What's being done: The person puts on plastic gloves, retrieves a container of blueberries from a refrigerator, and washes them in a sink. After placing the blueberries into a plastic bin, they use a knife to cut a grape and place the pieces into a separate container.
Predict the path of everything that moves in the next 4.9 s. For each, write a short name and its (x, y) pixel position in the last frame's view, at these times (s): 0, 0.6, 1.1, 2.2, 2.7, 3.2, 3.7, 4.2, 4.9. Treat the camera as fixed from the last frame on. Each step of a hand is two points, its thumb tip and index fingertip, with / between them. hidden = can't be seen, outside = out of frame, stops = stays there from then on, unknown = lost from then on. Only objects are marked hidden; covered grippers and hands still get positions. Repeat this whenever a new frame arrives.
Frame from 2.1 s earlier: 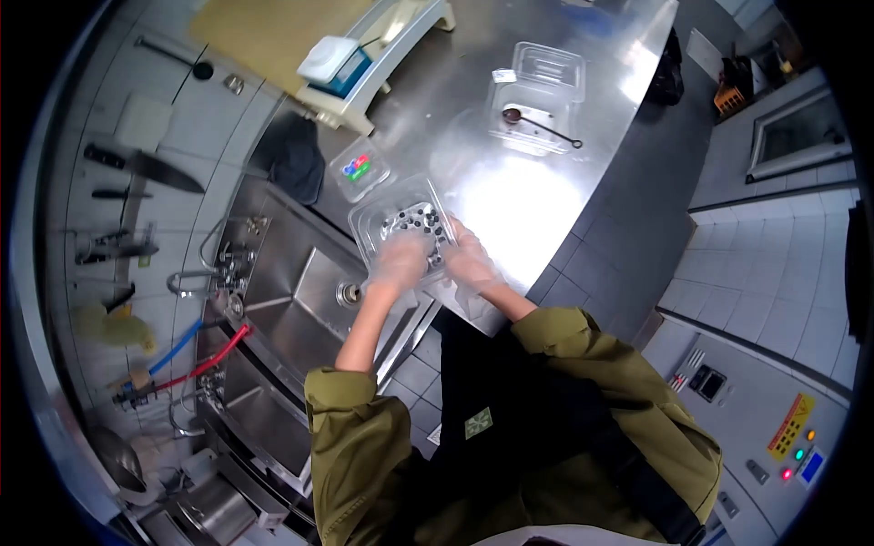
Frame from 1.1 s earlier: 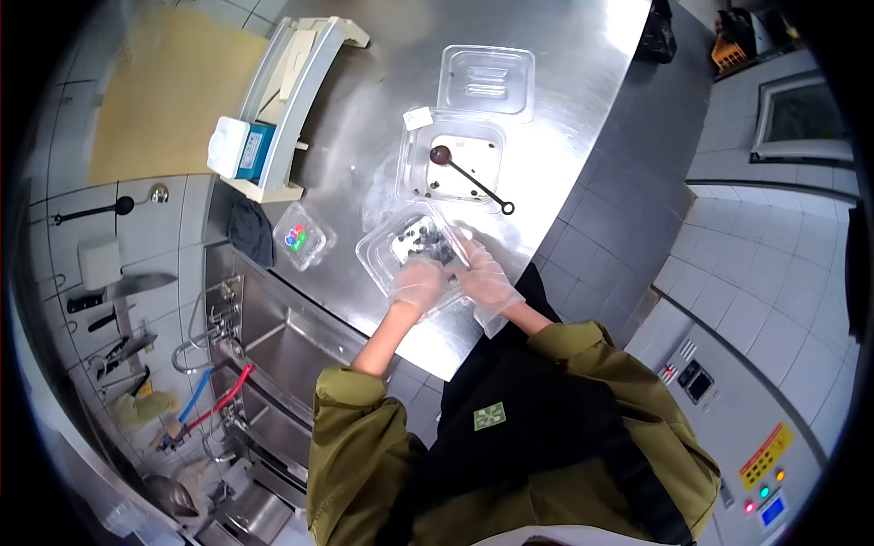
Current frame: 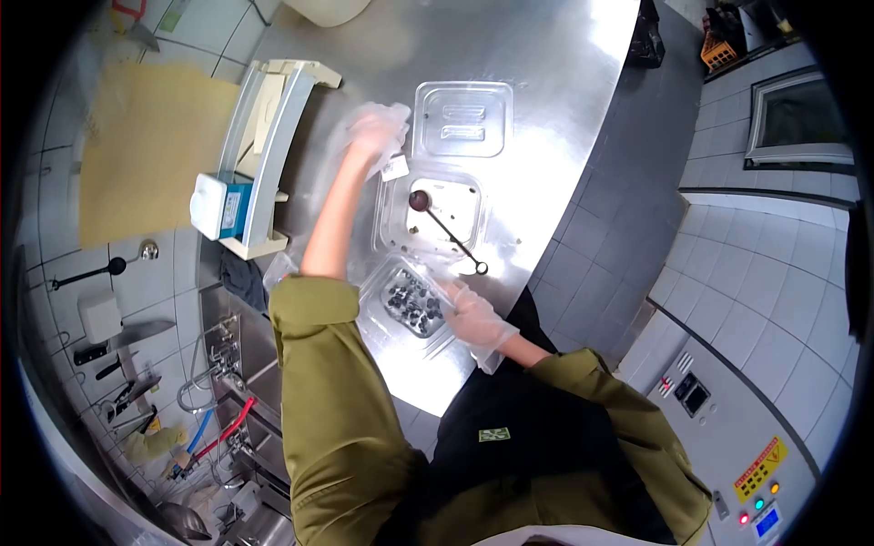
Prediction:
clear plastic bin of blueberries: (412, 306) (403, 328) (365, 378) (297, 396) (285, 390) (279, 392) (268, 401) (268, 397) (270, 409)
clear plastic lid: (463, 120) (317, 143) (336, 383) (300, 386) (292, 386) (288, 389) (278, 396) (278, 391) (281, 404)
left hand: (405, 122)/(406, 133) (277, 173)/(285, 172) (303, 386)/(306, 371) (309, 395)/(310, 390) (318, 383)/(318, 379) (312, 382)/(311, 380) (302, 389)/(299, 382) (302, 386)/(299, 378) (308, 396)/(304, 389)
right hand: (450, 311)/(432, 277) (440, 326)/(421, 298) (378, 367)/(361, 351) (283, 410)/(286, 404) (269, 413)/(261, 408) (271, 421)/(260, 415) (268, 435)/(264, 430) (274, 433)/(268, 428) (270, 446)/(271, 447)

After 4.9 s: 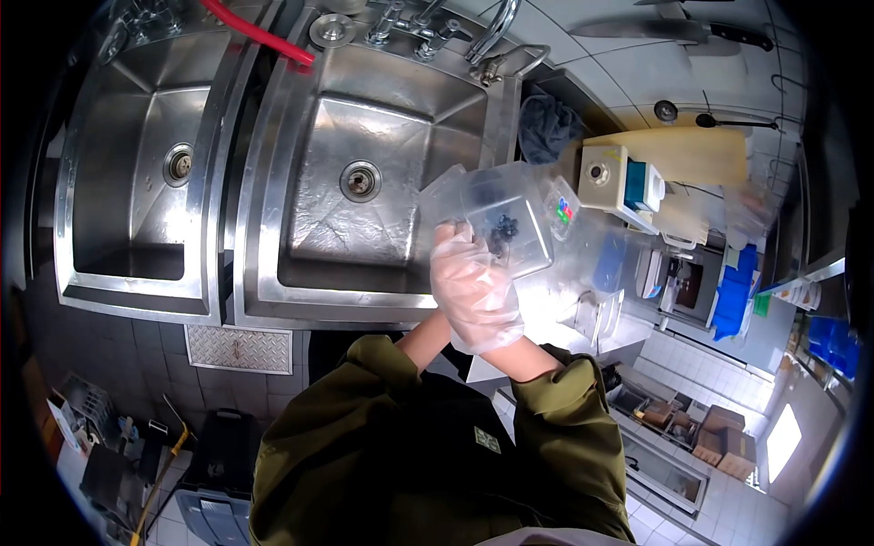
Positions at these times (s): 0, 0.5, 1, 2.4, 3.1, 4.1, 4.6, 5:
clear plastic bin of blueberries: (500, 221) (494, 227) (508, 232) (548, 279) (569, 285) (471, 112) (469, 143) (469, 142)
clear plastic lid: (444, 202) (438, 209) (503, 236) (572, 282) (558, 337) (592, 296) stops
left hand: (476, 254)/(491, 251) (473, 264)/(490, 262) (461, 233)/(458, 237) (560, 254)/(554, 248) (562, 256)/(555, 240) (432, 128)/(412, 95) (421, 143)/(411, 112) (422, 151)/(406, 118)
right hand: (465, 241)/(463, 245) (463, 251)/(456, 257) (537, 247)/(547, 246) (548, 304)/(545, 315) (556, 354)/(553, 351) (485, 88)/(485, 88) (488, 78)/(491, 89) (494, 80)/(492, 88)

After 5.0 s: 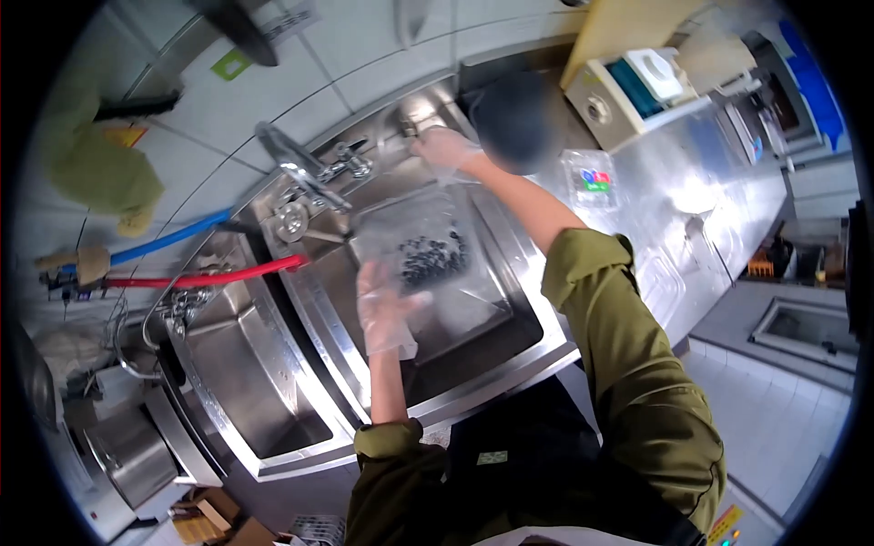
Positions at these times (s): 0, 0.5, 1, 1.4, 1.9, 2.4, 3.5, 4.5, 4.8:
clear plastic bin of blueberries: (421, 250) (550, 275) (621, 302) (639, 307) (624, 311) (532, 285) (463, 286) (688, 289) (686, 288)
clear plastic lid: (658, 280) (670, 299) (719, 304) (664, 312) (628, 310) (510, 320) (412, 337) (710, 292) (706, 291)
left hand: (396, 288)/(373, 263) (510, 311)/(485, 279) (593, 315)/(580, 284) (581, 320)/(584, 318) (612, 329)/(611, 333) (512, 313)/(528, 314) (516, 348)/(535, 331) (680, 299)/(664, 302) (686, 299)/(675, 297)
right hand: (412, 149)/(425, 149) (668, 297)/(679, 304) (730, 308)/(732, 299) (669, 284)/(670, 264) (644, 271)/(644, 269) (471, 272)/(468, 257) (424, 296)/(420, 289) (722, 291)/(722, 282) (742, 254)/(744, 247)

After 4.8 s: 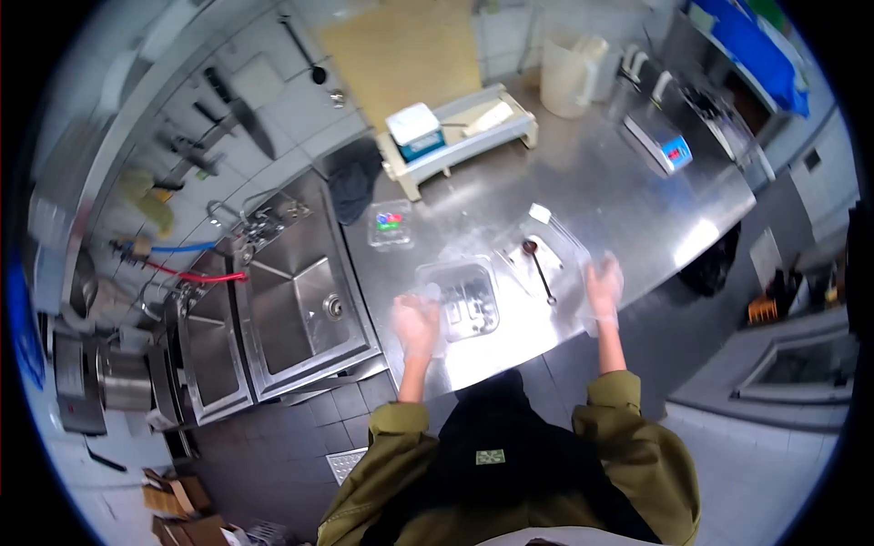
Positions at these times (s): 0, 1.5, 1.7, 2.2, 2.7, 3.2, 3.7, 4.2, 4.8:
clear plastic lid: (457, 296) (389, 302) stops
clear plastic container with white label: (544, 257) (537, 277) (537, 277) (537, 277) (537, 277) (537, 277) (537, 277) (535, 276) (527, 279)
dark long-handled measuring spoon: (539, 270) (539, 270) (539, 270) (539, 270) (539, 270) (539, 270) (539, 270) (524, 289) (519, 281)
black-handled kitchen knife: hidden (169, 188) (321, 310) (392, 305) (383, 317) (383, 317) (383, 317) (386, 309) (390, 301)
left hand: (432, 304)/(419, 302) (186, 181)/(187, 183) (309, 295)/(321, 284) (379, 343)/(380, 322) (325, 361)/(331, 335) (393, 403)/(389, 405) (437, 432)/(432, 430) (392, 330)/(394, 340) (401, 321)/(395, 331)
right hand: (584, 265)/(596, 258) (422, 308)/(434, 303) (341, 313)/(345, 311) (384, 350)/(399, 333) (365, 419)/(361, 405) (415, 352)/(413, 339) (428, 345)/(410, 337) (513, 309)/(534, 306) (526, 304)/(536, 300)

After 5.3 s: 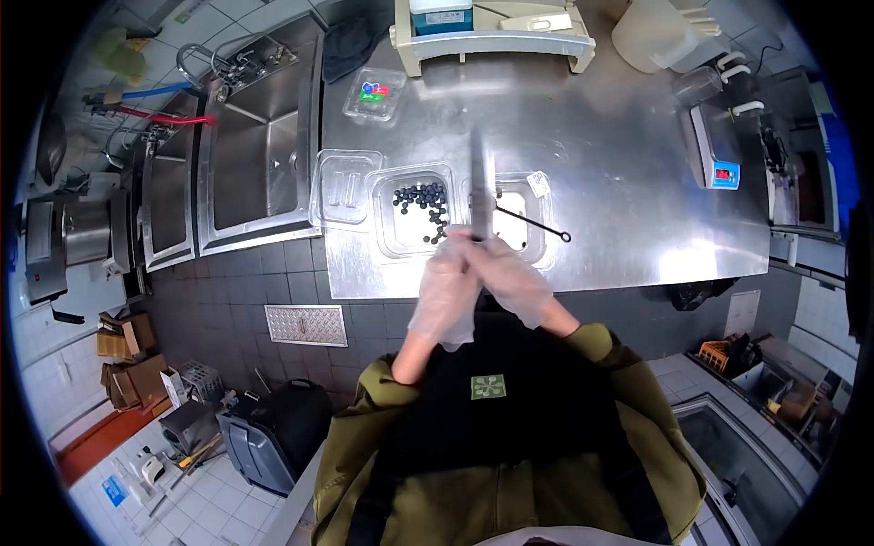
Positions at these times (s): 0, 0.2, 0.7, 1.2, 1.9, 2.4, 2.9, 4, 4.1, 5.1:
black-handled kitchen knife: (478, 191) (496, 203) (400, 238) (361, 296) (407, 233) (528, 218) (533, 220) (526, 210) (529, 206) (540, 214)
single dark berry: hidden hidden hidden hidden hidden (440, 212) (529, 228) (534, 223) stops
left hand: (480, 254)/(474, 241) (471, 256)/(473, 251) (392, 195)/(411, 163) (377, 194)/(396, 187) (438, 204)/(432, 195) (441, 216)/(441, 206) (518, 219)/(546, 220) (535, 218)/(548, 219) (527, 219)/(540, 218) (529, 215)/(552, 212)
right hand: (469, 247)/(476, 250) (483, 244)/(479, 250) (417, 293)/(436, 267) (413, 297)/(413, 293) (425, 271)/(439, 261) (516, 263)/(512, 254) (534, 299)/(561, 257) (534, 290)/(545, 240) (537, 289)/(552, 239) (537, 299)/(561, 251)

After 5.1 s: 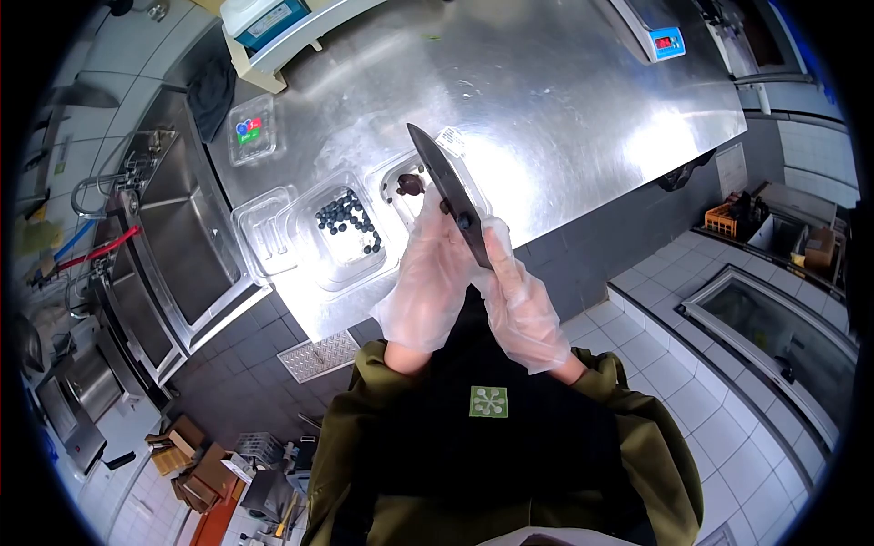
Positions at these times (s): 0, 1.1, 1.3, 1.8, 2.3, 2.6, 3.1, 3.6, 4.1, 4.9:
black-handled kitchen knife: (449, 191) (433, 192) (434, 193) (423, 200) (461, 226) (450, 207) (460, 211) (470, 214) stops
single dark berry: (445, 207) (434, 218) (433, 217) (428, 222) (420, 218) hidden hidden hidden hidden hidden
left hand: (429, 207)/(462, 184) (416, 216)/(442, 212) (420, 217)/(440, 200) (420, 219)/(443, 210) (425, 223)/(420, 224) (426, 221)/(423, 220) (331, 257)/(372, 216) (160, 279)/(174, 277) (144, 154)/(142, 147) (153, 183)/(153, 180)
right hand: (493, 287)/(492, 229) (475, 288)/(472, 230) (475, 284)/(472, 230) (470, 278)/(453, 227) (502, 273)/(491, 233) (472, 241)/(462, 214) (416, 198)/(412, 203) (191, 276)/(197, 234) (196, 294)/(198, 280) (153, 255)/(162, 243)

